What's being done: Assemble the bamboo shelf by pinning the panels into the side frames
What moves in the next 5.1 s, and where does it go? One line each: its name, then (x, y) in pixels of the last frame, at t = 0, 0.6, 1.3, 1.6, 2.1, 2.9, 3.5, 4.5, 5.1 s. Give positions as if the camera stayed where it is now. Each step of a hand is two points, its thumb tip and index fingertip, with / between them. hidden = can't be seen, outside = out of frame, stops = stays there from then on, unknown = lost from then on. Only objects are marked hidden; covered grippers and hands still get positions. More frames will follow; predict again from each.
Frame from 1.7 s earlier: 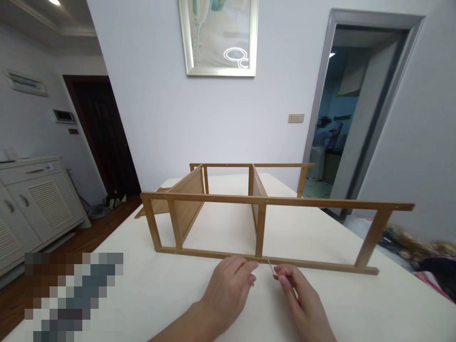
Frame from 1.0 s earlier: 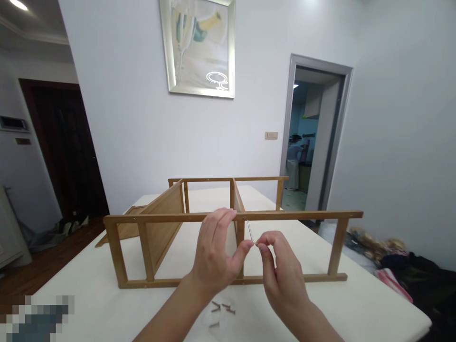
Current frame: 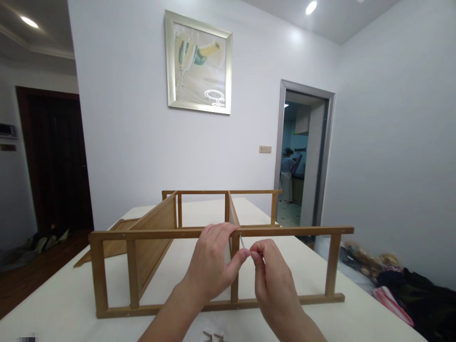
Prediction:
left hand: (246, 248)/(240, 230) (244, 246)/(242, 231) (243, 244)/(242, 231) (243, 246)/(241, 230) (235, 243)/(242, 232) (230, 242)/(240, 230) stops
right hand: (255, 251)/(252, 259) (256, 249)/(249, 254) (255, 247)/(246, 252) (253, 254)/(246, 248) (246, 258)/(238, 247) (246, 241)/(246, 238) (248, 250)/(243, 243) (248, 251)/(246, 247) (246, 247)/(244, 250)

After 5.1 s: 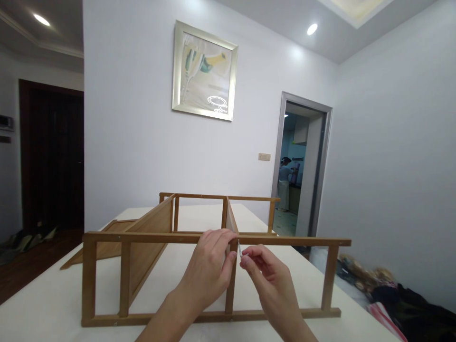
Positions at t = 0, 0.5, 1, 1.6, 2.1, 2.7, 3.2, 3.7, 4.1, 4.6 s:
bamboo shelf frame: (231, 227) (231, 228) (230, 249) stops
metal hex key: (240, 252) (248, 270) (247, 297) (235, 334) (233, 335) (232, 334) stops
left hand: (228, 251)/(240, 238) (228, 250)/(240, 237) (221, 298)/(231, 294) (215, 318)/(223, 314) (218, 314)/(222, 323) (217, 315)/(225, 310) (217, 315)/(226, 291) (218, 315)/(226, 301) (219, 314)/(226, 310) (220, 315)/(226, 314)
right hand: (245, 255)/(242, 258) (253, 266)/(252, 276) (250, 299)/(251, 313) outside outside outside outside (240, 340)/outside (244, 339)/outside (244, 341)/outside

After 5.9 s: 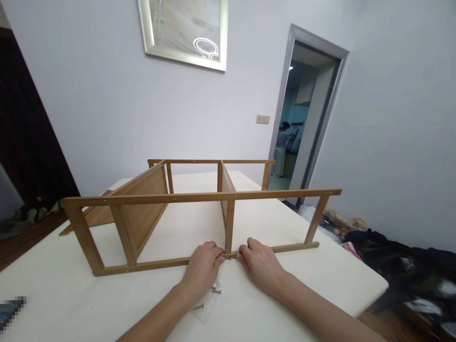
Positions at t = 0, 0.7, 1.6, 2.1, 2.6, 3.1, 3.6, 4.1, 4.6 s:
bamboo shelf frame: (227, 209) (224, 201) (225, 197) (223, 195) (224, 196) (225, 192) (224, 191) (230, 199) (230, 199)
metal hex key: hidden hidden hidden hidden hidden hidden (234, 241) (246, 268) (240, 259)
clear plastic bag with screws: (207, 302) (207, 302) (207, 302) (214, 304) (220, 305) stops
left hand: (222, 254)/(226, 256) (227, 252)/(227, 258) (210, 232)/(223, 242) (205, 228)/(220, 241) (207, 230)/(215, 240) (217, 233)/(225, 234) (219, 234)/(224, 234) (228, 252)/(224, 248) (229, 252)/(230, 248)
right hand: (241, 252)/(244, 255) (239, 244)/(240, 248) (239, 255)/(234, 258) (234, 301)/(221, 290) (250, 269)/(241, 249) (240, 232)/(234, 230) (239, 242)/(236, 245) (250, 263)/(255, 271) (246, 264)/(242, 274)

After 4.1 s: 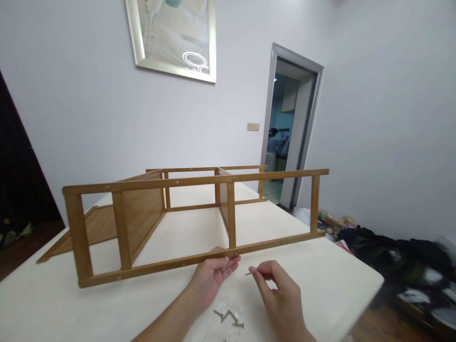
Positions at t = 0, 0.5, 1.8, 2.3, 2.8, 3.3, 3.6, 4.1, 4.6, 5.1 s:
metal hex key: (249, 274) (243, 265) stops
left hand: (229, 259)/(225, 255) (230, 259)/(231, 256) (227, 251)/(228, 254) stops
right hand: (253, 268)/(258, 276) (250, 270)/(246, 281) (244, 275)/(236, 286) (244, 276)/(232, 271) (246, 271)/(243, 273) (245, 270)/(241, 267) (248, 273)/(236, 266) (247, 271)/(237, 267) (248, 269)/(248, 269) (248, 273)/(242, 271)

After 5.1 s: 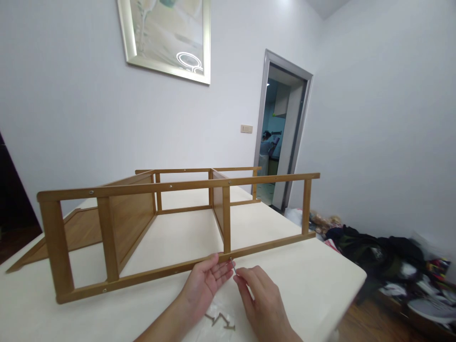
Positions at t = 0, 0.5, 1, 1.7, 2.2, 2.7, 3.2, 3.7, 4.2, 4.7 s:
right hand: (241, 278)/(236, 276) (241, 285)/(227, 274) (240, 282)/(229, 274) (241, 272)/(235, 269) (241, 280)/(234, 272) (241, 278)/(241, 283) (240, 277)/(240, 278) (242, 277)/(237, 284) (241, 278)/(236, 280) (239, 280)/(232, 276)

